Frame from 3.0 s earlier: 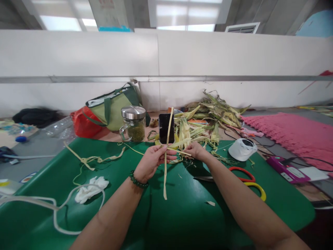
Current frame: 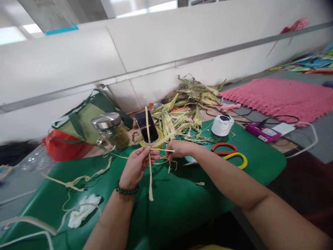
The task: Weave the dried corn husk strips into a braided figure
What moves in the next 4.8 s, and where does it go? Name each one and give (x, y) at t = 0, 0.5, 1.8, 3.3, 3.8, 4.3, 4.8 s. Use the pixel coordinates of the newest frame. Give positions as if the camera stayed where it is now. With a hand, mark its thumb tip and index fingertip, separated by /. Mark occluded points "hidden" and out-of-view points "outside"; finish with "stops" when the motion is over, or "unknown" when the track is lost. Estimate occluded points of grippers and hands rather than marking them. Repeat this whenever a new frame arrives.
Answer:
corn husk strips on a thin stem: (149, 149) (149, 149) (150, 148) (144, 145) (145, 147) (146, 148) (147, 148)
left hand: (152, 146)/(155, 149) (152, 146)/(155, 149) (155, 147)/(156, 148) (146, 144)/(148, 144) (148, 145)/(150, 145) (151, 145)/(152, 148) (150, 146)/(152, 147)
right hand: (171, 159)/(169, 160) (168, 159)/(168, 160) (158, 150)/(172, 152) (171, 154)/(168, 155) (171, 154)/(172, 154) (170, 154)/(172, 152) (170, 155)/(173, 151)

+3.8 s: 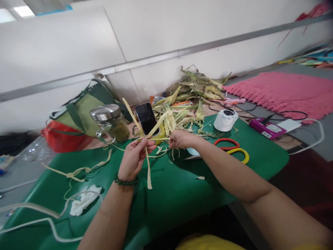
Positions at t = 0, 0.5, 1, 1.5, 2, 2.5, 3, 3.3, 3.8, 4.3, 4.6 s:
corn husk strips on a thin stem: (145, 140) (147, 141) (147, 142) (147, 141) (147, 141) (146, 140) (148, 141) (151, 141) (154, 142) stops
left hand: (148, 138)/(151, 138) (151, 138)/(153, 142) (150, 139)/(153, 141) (150, 139)/(153, 141) (150, 139)/(153, 141) (149, 138)/(153, 140) (153, 139)/(154, 140) (156, 142)/(157, 141) (157, 144)/(163, 143) (161, 148)/(165, 144) (160, 148)/(165, 145)
right hand: (172, 148)/(172, 148) (171, 148)/(173, 146) (170, 149)/(173, 145) (169, 140)/(171, 140) (177, 113)/(176, 115) (181, 113)/(179, 115) (154, 152)/(153, 151) (151, 149)/(153, 150) (155, 140)/(162, 143) stops

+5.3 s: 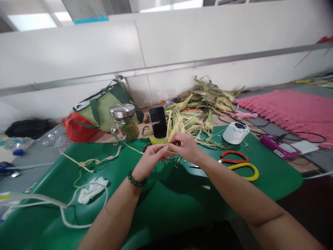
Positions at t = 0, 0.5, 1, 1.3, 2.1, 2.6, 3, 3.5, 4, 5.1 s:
left hand: (172, 149)/(175, 148) (171, 149)/(173, 153) (173, 150)/(174, 149) (173, 148)/(173, 148) (167, 144)/(166, 145) (167, 143)/(163, 143) (172, 150)/(170, 149) (174, 151)/(170, 152) (172, 151)/(170, 152) (173, 153)/(172, 157)
right hand: (166, 145)/(171, 148) (167, 144)/(169, 147) (165, 145)/(168, 149) (166, 143)/(170, 148) (168, 147)/(169, 149) (168, 145)/(169, 147) (170, 141)/(171, 139) (171, 140)/(170, 141) (177, 137)/(168, 131) (173, 145)/(174, 147)

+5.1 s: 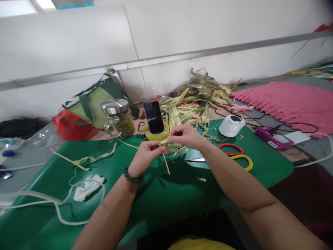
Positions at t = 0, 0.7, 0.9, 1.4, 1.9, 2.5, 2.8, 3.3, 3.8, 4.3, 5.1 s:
left hand: (168, 147)/(167, 152) (169, 149)/(168, 151) (169, 148)/(168, 150) (169, 148)/(167, 151) (169, 147)/(166, 150) (168, 148)/(166, 151) (168, 148)/(166, 150) (168, 148)/(166, 150) (169, 149)/(168, 141) (170, 151)/(170, 148) (171, 153)/(172, 151)
right hand: (167, 140)/(169, 142) (166, 140)/(169, 143) (166, 140)/(169, 143) (169, 142)/(170, 145) (168, 143)/(170, 146) (166, 144)/(168, 147) (164, 145)/(166, 148) (164, 144)/(167, 148) (166, 145)/(168, 149) (165, 145)/(168, 147) (166, 148)/(166, 150)

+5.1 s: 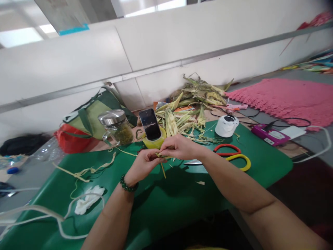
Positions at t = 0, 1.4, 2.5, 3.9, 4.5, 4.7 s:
left hand: (167, 159)/(169, 157) (166, 158)/(168, 156) (165, 159)/(165, 158) (165, 155)/(165, 155) (161, 150)/(161, 154) (162, 151)/(161, 156)
right hand: (161, 154)/(162, 156) (158, 150)/(161, 150) (160, 151)/(158, 152) (157, 151)/(155, 152) (165, 154)/(163, 149) (166, 151)/(164, 145)

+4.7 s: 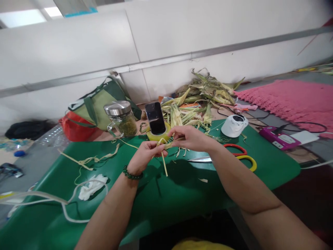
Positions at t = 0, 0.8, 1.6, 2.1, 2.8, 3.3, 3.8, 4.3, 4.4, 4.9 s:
left hand: (167, 145)/(166, 151) (166, 146)/(162, 157) (161, 143)/(160, 149) (162, 144)/(161, 149) (163, 142)/(162, 146) (165, 143)/(165, 146) (164, 142)/(166, 144) (165, 144)/(169, 145) (166, 144)/(168, 147) (164, 144)/(167, 144)
right hand: (171, 145)/(169, 140) (172, 138)/(171, 137) (169, 148)/(168, 145) (171, 151)/(163, 151) (166, 147)/(161, 145) (164, 148)/(160, 148) (163, 147)/(161, 147) (163, 145)/(165, 149) (163, 144)/(165, 148) (163, 141)/(166, 143)

